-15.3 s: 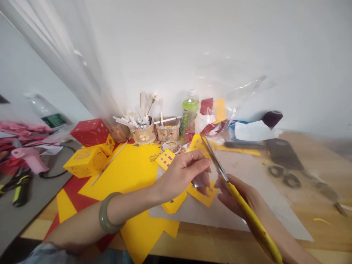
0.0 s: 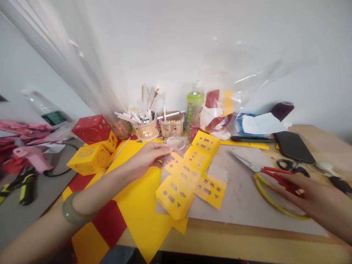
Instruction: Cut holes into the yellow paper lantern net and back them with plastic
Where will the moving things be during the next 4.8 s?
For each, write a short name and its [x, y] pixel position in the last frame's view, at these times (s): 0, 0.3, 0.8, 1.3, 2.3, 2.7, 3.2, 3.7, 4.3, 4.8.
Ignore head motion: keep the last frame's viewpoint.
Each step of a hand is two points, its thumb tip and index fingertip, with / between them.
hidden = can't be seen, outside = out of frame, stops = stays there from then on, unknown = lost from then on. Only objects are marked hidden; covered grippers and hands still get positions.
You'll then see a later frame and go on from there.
small clear plastic piece: [195, 176] [218, 196] [229, 201] [204, 187] [203, 173] [200, 170] [199, 155] [195, 159] [203, 177] [201, 177]
long clear plastic strip: [330, 154] [330, 154] [330, 154] [322, 163] [273, 138] stops
yellow paper lantern net with holes: [187, 175] [187, 175] [187, 175] [187, 175] [187, 175] [187, 175] [189, 169] [189, 169] stops
left hand: [175, 149]/[177, 153] [213, 159]/[214, 161] [226, 169]/[226, 171] [194, 195]/[205, 177] [199, 182]/[203, 165] [192, 173]/[198, 160] [196, 169]/[194, 170] [179, 145]/[180, 145] [200, 172]/[201, 177] [197, 166]/[194, 179]

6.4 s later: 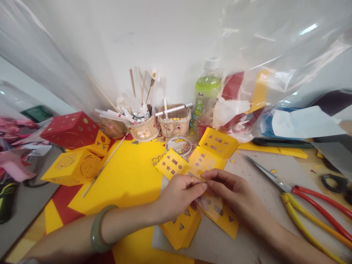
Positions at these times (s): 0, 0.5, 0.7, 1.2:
left hand: [207, 184]/[203, 200] [205, 185]/[210, 199] [203, 187]/[205, 203] [204, 183]/[214, 194]
right hand: [206, 179]/[201, 179] [211, 187]/[203, 180] [214, 190]/[202, 181] [217, 190]/[205, 187]

